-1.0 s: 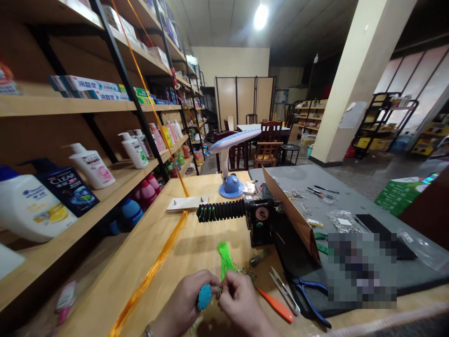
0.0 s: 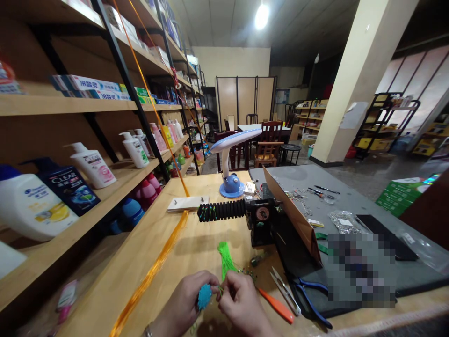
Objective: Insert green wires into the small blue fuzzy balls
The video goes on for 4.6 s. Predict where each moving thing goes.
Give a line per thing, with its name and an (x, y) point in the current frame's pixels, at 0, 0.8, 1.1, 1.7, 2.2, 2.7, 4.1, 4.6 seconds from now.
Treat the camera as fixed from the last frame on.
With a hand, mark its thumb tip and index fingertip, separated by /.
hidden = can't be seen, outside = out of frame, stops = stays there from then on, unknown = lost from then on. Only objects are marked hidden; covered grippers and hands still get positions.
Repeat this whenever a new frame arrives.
blue fuzzy flower on green wire: (204, 297) (203, 298) (204, 298) (205, 299) (202, 299) (206, 296) (199, 269) (205, 274)
left hand: (215, 288)/(217, 296) (214, 289)/(216, 296) (213, 289)/(216, 296) (215, 290)/(217, 296) (214, 287)/(224, 286) (210, 289)/(223, 285) (219, 264)/(217, 259) (224, 271)/(220, 278)

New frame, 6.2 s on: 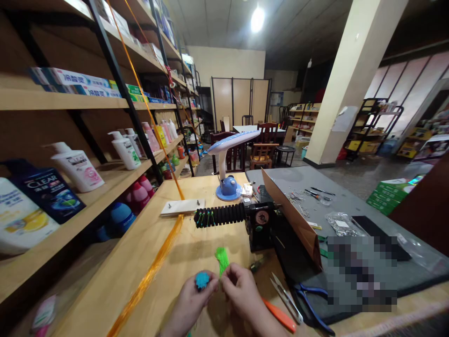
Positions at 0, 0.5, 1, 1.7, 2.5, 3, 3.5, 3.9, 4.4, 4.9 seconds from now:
blue fuzzy flower on green wire: (202, 280) (197, 278) (196, 279) (203, 280) (204, 277) (206, 282) (209, 280) (210, 285) (207, 283) (208, 289)
orange-handled hook tool: (280, 315) (276, 308) (273, 303) (230, 283) (227, 286) (226, 287) (226, 286) (227, 284) (227, 288) (232, 292)
left hand: (221, 277)/(217, 286) (212, 276)/(210, 277) (212, 275)/(211, 284) (219, 276)/(217, 285) (219, 274)/(217, 285) (221, 279)/(218, 288) (222, 280)/(218, 289) (224, 283)/(221, 288) (221, 280)/(218, 294) (225, 285)/(222, 294)
right hand: (222, 278)/(223, 286) (244, 283)/(242, 284) (275, 300)/(273, 307) (228, 283)/(221, 280) (229, 293)/(218, 289) (229, 287)/(220, 283) (232, 293)/(220, 293) (228, 286)/(225, 292) (229, 290)/(228, 300) (231, 290)/(230, 302)

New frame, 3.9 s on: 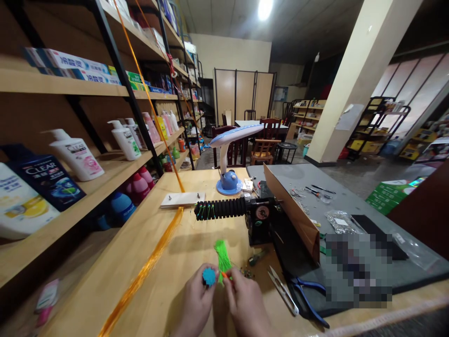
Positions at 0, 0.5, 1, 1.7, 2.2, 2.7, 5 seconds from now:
blue fuzzy flower on green wire: (209, 276) (206, 275) (206, 280) (212, 301) (209, 293) hidden (215, 296)
orange-handled hook tool: (225, 276) (226, 280) (230, 283) (236, 305) (238, 297) (248, 313) (248, 313)
blue-handled pliers: (304, 291) (304, 291) (304, 291) (304, 291) (304, 291) (319, 290) (245, 285)
left hand: (223, 275)/(219, 279) (220, 272)/(217, 284) (223, 277)/(220, 285) (230, 302)/(228, 306) (227, 294)/(222, 301) unknown
right hand: (226, 278)/(223, 283) (227, 282)/(226, 291) (230, 282)/(227, 293) (239, 305)/(242, 320) (238, 299)/(237, 308) (277, 300)/(274, 286) (239, 288)/(244, 293)

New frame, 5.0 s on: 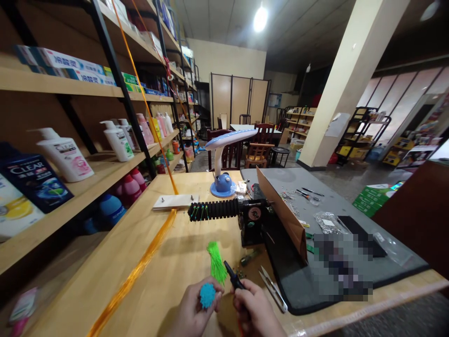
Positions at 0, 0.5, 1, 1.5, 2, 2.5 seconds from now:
blue-handled pliers: (236, 282) (251, 293) (294, 281) (303, 285) stops
silver thread snips: (274, 290) (274, 290) (274, 290) (271, 279) (239, 284) (228, 290)
left hand: (223, 290)/(221, 293) (230, 290)/(230, 286) (229, 287)/(224, 298) (224, 285)/(221, 293) (222, 280)/(219, 288) (222, 281)/(220, 286)
right hand: (231, 287)/(236, 292) (247, 306)/(242, 298) (291, 279)/(293, 269) (280, 286)/(272, 286) (239, 293)/(235, 301) (226, 294)/(227, 307)

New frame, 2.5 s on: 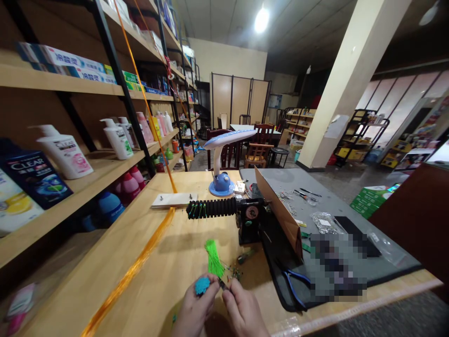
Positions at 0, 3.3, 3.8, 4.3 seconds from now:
blue fuzzy flower on green wire: (202, 286) (221, 265) stops
silver thread snips: (224, 286) (266, 284) stops
small dark translucent lighter: (245, 256) (235, 253) stops
left hand: (219, 278)/(216, 283) (219, 255)/(227, 250) stops
right hand: (223, 291)/(224, 303) (234, 239)/(230, 261) stops

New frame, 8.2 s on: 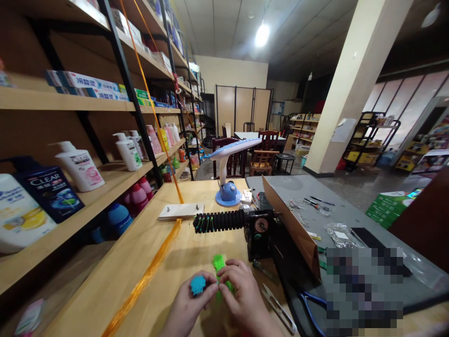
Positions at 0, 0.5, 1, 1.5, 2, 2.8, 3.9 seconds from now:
blue fuzzy flower on green wire: (198, 285) (201, 286) (201, 289) (197, 290) (196, 293) outside (213, 280)
orange-handled hook tool: (243, 322) (243, 322) (243, 322) (243, 322) (243, 322) hidden (256, 319)
left hand: (218, 282)/(215, 284) (220, 285)/(216, 290) (218, 287)/(213, 295) (212, 289)/(210, 296) (207, 291)/(208, 296) outside (216, 288)/(214, 296)
right hand: (223, 285)/(218, 288) (221, 283)/(218, 286) (216, 279)/(218, 285) (214, 283)/(215, 287) (212, 285)/(212, 291) (209, 322)/(205, 330) (260, 305)/(257, 311)

